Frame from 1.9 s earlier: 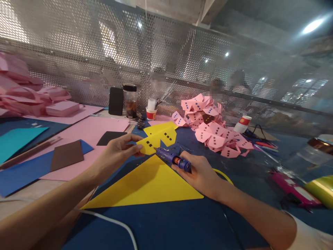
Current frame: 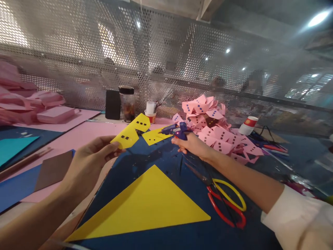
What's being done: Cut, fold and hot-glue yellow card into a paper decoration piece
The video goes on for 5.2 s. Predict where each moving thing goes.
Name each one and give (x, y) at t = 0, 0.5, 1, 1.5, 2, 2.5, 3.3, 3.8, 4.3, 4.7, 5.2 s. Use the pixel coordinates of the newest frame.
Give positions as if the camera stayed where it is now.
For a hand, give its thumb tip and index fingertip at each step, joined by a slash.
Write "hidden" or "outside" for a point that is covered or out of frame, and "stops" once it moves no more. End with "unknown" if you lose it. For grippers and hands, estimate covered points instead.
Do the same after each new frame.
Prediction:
blue hot glue gun: (178, 130) (168, 136) (167, 136) (167, 136) (180, 138) (180, 164) stops
yellow card glasses with black squares: (133, 131) (135, 133) (136, 133) (136, 133) (137, 134) (151, 142) (154, 144) stops
left hand: (123, 142)/(121, 139) (124, 144)/(122, 142) (125, 144)/(123, 143) (126, 144)/(123, 142) (126, 144)/(125, 142) (139, 154)/(137, 151) (140, 157)/(140, 152) (141, 157)/(140, 154) stops
right hand: (170, 140)/(175, 143) (164, 144)/(168, 145) (163, 145)/(167, 145) (163, 145)/(168, 146) (173, 148)/(177, 152) (173, 182)/(176, 184) (170, 178)/(172, 179) (170, 177)/(172, 180) (171, 180)/(174, 185) stops

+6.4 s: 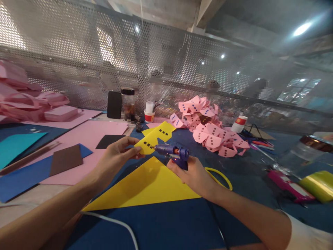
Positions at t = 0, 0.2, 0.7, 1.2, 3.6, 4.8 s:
blue hot glue gun: (174, 152) (174, 152) (196, 147) (236, 178) (303, 220) (303, 220)
yellow card glasses with black squares: (155, 137) (155, 137) (153, 136) (157, 142) (177, 155) (176, 160)
left hand: (143, 147)/(143, 146) (143, 147)/(143, 146) (140, 145)/(139, 142) (146, 150)/(144, 145) (161, 159)/(158, 151) (158, 148)/(157, 137)
right hand: (168, 163)/(171, 167) (169, 163)/(170, 167) (187, 159)/(185, 154) (235, 185)/(235, 173) (201, 146)/(194, 139) (199, 143)/(195, 141)

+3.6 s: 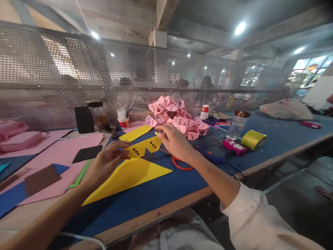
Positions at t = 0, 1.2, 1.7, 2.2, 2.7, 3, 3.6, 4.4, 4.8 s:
yellow card glasses with black squares: (145, 146) (144, 150) (143, 150) (145, 150) (146, 148) (147, 149) (145, 149) (148, 152) (148, 153)
left hand: (131, 152)/(130, 148) (126, 144)/(127, 137) (135, 136)/(134, 133) (132, 139)/(134, 133) (132, 140)/(133, 134) (131, 141)/(133, 135) (130, 141)/(132, 135) (131, 136)/(135, 135) (152, 144)/(151, 146)
right hand: (160, 134)/(156, 131) (158, 133)/(157, 133) (160, 129)/(161, 135) (163, 127)/(163, 132) (163, 127)/(164, 132) (163, 127)/(165, 133) (161, 128)/(164, 134) (158, 133)/(158, 137) (154, 136)/(156, 140)

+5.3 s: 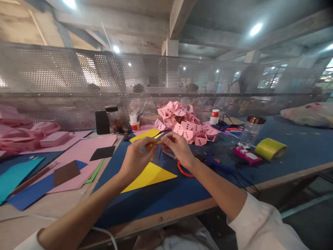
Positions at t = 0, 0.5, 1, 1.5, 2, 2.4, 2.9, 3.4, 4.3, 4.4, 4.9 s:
yellow card glasses with black squares: (155, 144) (148, 149) (147, 148) (146, 148) (146, 148) (147, 150) (149, 151) (149, 151) (149, 149) stops
left hand: (159, 145)/(158, 145) (156, 147)/(158, 147) (153, 146)/(154, 148) (154, 147)/(156, 148) (154, 147)/(155, 148) (154, 148)/(156, 150) (153, 149)/(154, 151) (152, 150)/(155, 151) (153, 148)/(156, 150) (154, 148)/(156, 149) (152, 146)/(154, 144)
right hand: (161, 138)/(163, 141) (158, 143)/(159, 146) (160, 141)/(161, 142) (158, 146)/(155, 145) (158, 146)/(154, 144) (157, 146)/(155, 145) (158, 146)/(159, 149) (160, 148)/(158, 150) (157, 147)/(160, 151) (157, 146)/(160, 151) (160, 144)/(161, 149)

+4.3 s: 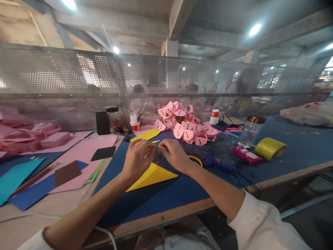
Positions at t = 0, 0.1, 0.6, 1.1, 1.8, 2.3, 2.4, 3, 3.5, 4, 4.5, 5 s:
yellow card glasses with black squares: (150, 149) (150, 149) (150, 146) (149, 146) (151, 147) (149, 147) (148, 146) (147, 146) (148, 144) (150, 146) (154, 155) (158, 169)
left hand: (154, 148)/(156, 149) (154, 148)/(156, 149) (152, 145)/(154, 143) (151, 146)/(153, 144) (154, 145)/(154, 145) (145, 135)/(148, 142) (147, 137)/(148, 145) (149, 142)/(150, 147) (145, 139)/(149, 140) (145, 139)/(145, 140) (150, 143)/(149, 144) (157, 147)/(155, 148)
right hand: (158, 146)/(160, 151) (158, 146)/(161, 151) (161, 143)/(162, 149) (159, 143)/(163, 151) (159, 143)/(162, 150) (162, 141)/(164, 148) (162, 140)/(165, 148) (164, 138)/(165, 145) (168, 134)/(167, 141) (169, 133)/(167, 142) (167, 133)/(165, 140) (159, 147)/(161, 149)

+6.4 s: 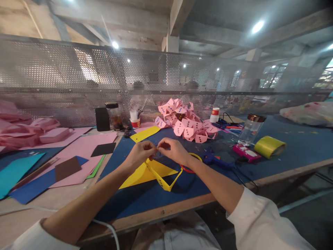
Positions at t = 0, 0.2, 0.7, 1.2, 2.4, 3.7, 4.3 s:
yellow card glasses with black squares: (160, 178) (160, 179) (157, 180) (152, 181) (151, 180) stops

